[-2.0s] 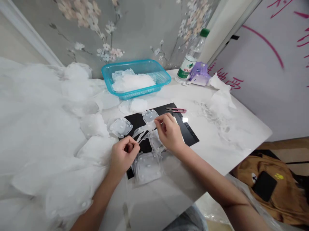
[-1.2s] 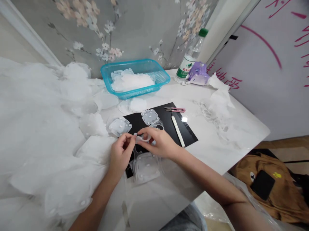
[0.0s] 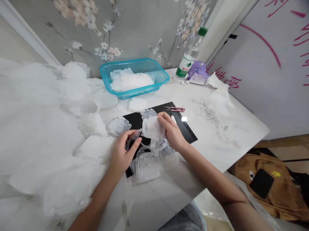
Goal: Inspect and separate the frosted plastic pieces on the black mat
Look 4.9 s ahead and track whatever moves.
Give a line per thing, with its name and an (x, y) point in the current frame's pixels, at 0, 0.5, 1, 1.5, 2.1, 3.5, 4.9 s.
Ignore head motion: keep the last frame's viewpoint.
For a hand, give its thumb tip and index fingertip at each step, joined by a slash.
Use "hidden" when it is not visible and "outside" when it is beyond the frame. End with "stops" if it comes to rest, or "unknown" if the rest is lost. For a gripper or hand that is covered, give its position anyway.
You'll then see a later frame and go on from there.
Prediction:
white craft knife: (174, 120) (174, 120) (174, 120) (174, 120) (180, 130) (200, 105) (172, 132)
frosted plastic multi-piece sheet: (152, 159) (151, 159) (152, 158) (151, 159) (151, 155) (149, 152) (149, 152)
frosted plastic piece: (152, 128) (154, 126) (168, 117) (149, 115) stops
frosted plastic piece: (158, 144) (158, 144) (156, 139) (152, 141) (150, 136) stops
left hand: (138, 138)/(137, 133) (134, 137)/(134, 139) (140, 152)/(134, 160) (139, 143)/(132, 155) (141, 146)/(144, 142) (147, 145)/(148, 135) (144, 146)/(147, 131)
right hand: (158, 115)/(159, 121) (150, 121)/(155, 126) (176, 108)/(177, 113) (150, 126)/(150, 117) (179, 130)/(180, 134) (202, 109)/(190, 106) (163, 141)/(158, 140)

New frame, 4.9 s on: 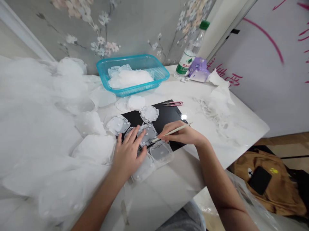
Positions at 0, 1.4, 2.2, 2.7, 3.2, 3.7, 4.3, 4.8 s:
white craft knife: (172, 132) (177, 132) (180, 130) (183, 124) (175, 123) stops
frosted plastic multi-piece sheet: (148, 151) (148, 151) (148, 151) (147, 151) (146, 153) (145, 153) (140, 152) (141, 153)
frosted plastic piece: (148, 134) (148, 134) (148, 134) (147, 134) (144, 134) (137, 136) (131, 135) (133, 135)
left hand: (143, 145)/(146, 130) (143, 144)/(146, 131) (143, 144)/(145, 131) (141, 143)/(143, 135) (140, 143)/(142, 136) (145, 142)/(139, 145) (139, 139)/(135, 145) (140, 143)/(138, 145)
right hand: (162, 140)/(157, 139) (162, 140)/(158, 143) (163, 137)/(159, 139) (182, 120)/(170, 117) (148, 142)/(145, 136) (147, 134)/(148, 134) (144, 140)/(138, 137) (147, 138)/(142, 137)

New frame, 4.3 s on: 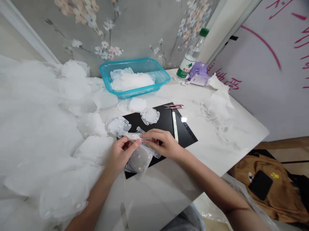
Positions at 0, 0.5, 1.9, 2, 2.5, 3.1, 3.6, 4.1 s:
frosted plastic multi-piece sheet: (141, 153) (142, 155) (142, 154) (142, 156) (145, 157) (145, 156) (147, 156) (148, 154)
frosted plastic piece: (134, 136) (135, 137) (139, 134) (139, 134) (142, 138) (161, 128) (159, 139) (167, 128)
left hand: (140, 141)/(136, 146) (141, 144)/(139, 146) (141, 142)/(141, 144) (142, 143)/(140, 147) (143, 143)/(144, 144) (134, 145)/(127, 150) (144, 145)/(144, 147) (139, 148)/(132, 153)
right hand: (145, 142)/(140, 139) (148, 140)/(143, 139) (148, 140)/(143, 137) (149, 138)/(144, 135) (152, 137)/(144, 136) (165, 121)/(170, 121) (151, 134)/(155, 137) (168, 116)/(169, 121)

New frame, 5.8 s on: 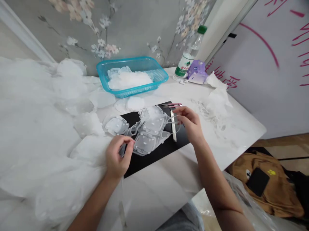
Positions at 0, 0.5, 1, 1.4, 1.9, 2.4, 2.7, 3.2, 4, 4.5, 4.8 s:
white craft knife: (173, 126) (173, 126) (173, 126) (173, 126) (173, 126) (173, 126) (178, 127) hidden (158, 145) (163, 140) (160, 140)
frosted plastic multi-piece sheet: (151, 132) (152, 136) (152, 144) (158, 151) (156, 159) (151, 151) (150, 148) stops
left hand: (131, 141)/(133, 142) (142, 145)/(142, 139) (139, 144)/(146, 139) (142, 146)/(146, 141) (142, 150)/(149, 143) (142, 143)/(142, 141) (146, 147)/(147, 135) (146, 147)/(143, 131) stops
right hand: (176, 117)/(172, 115) (165, 121)/(168, 109) (164, 151)/(165, 153) (165, 144)/(171, 151) (154, 144)/(151, 154) (169, 124)/(174, 125) (174, 124)/(170, 122) (167, 124)/(163, 127) (150, 146)/(154, 150) (159, 144)/(168, 148) (151, 145)/(156, 149)

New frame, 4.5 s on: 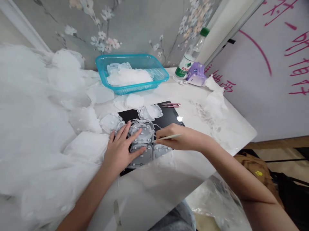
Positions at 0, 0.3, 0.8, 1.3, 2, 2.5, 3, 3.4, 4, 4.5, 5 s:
white craft knife: (166, 138) (162, 138) (181, 120) (172, 123) stops
frosted plastic multi-piece sheet: (147, 145) (147, 145) (147, 145) (147, 145) (145, 148) (146, 147) (145, 147) (146, 141) (144, 146) (142, 143) (139, 139)
frosted plastic piece: (142, 133) (142, 133) (142, 133) (142, 133) (141, 131) (141, 128) (138, 132) (166, 119) (179, 109) (153, 115) (153, 114)
left hand: (144, 146)/(141, 130) (144, 147)/(141, 129) (144, 146)/(141, 129) (144, 146)/(140, 129) (144, 146)/(136, 123) (140, 143)/(136, 130) (134, 138)/(137, 140) (129, 138)/(129, 146) (129, 136)/(120, 148) (121, 135)/(123, 132) (120, 133)/(109, 134)
right hand: (157, 142)/(167, 147) (150, 143)/(154, 147) (173, 127)/(176, 125) (154, 135)/(155, 130) (146, 134)/(144, 135) (150, 128)/(149, 130) (141, 137)/(142, 136) (176, 111)/(174, 117) (183, 107)/(184, 106) (157, 121)/(159, 122) (154, 133)/(155, 132)

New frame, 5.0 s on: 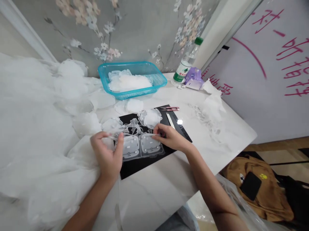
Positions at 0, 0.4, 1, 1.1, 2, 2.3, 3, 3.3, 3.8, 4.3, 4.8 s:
white craft knife: (171, 122) (173, 127) (201, 131) (189, 138) (174, 128) (167, 133) (178, 145) (176, 145) (175, 145) (178, 149) (174, 139)
left hand: (121, 137)/(111, 138) (139, 148)/(142, 146) (152, 167)/(156, 151) (152, 167)/(157, 152) unknown
right hand: (154, 136)/(155, 135) (168, 125)/(172, 120) (180, 121)/(180, 131) (170, 132)/(168, 134) (169, 130)/(171, 125) (171, 133)/(168, 127) (160, 150)/(170, 148) (158, 150)/(162, 150) (159, 151)/(155, 151) (162, 152)/(161, 155) (159, 147)/(159, 147)

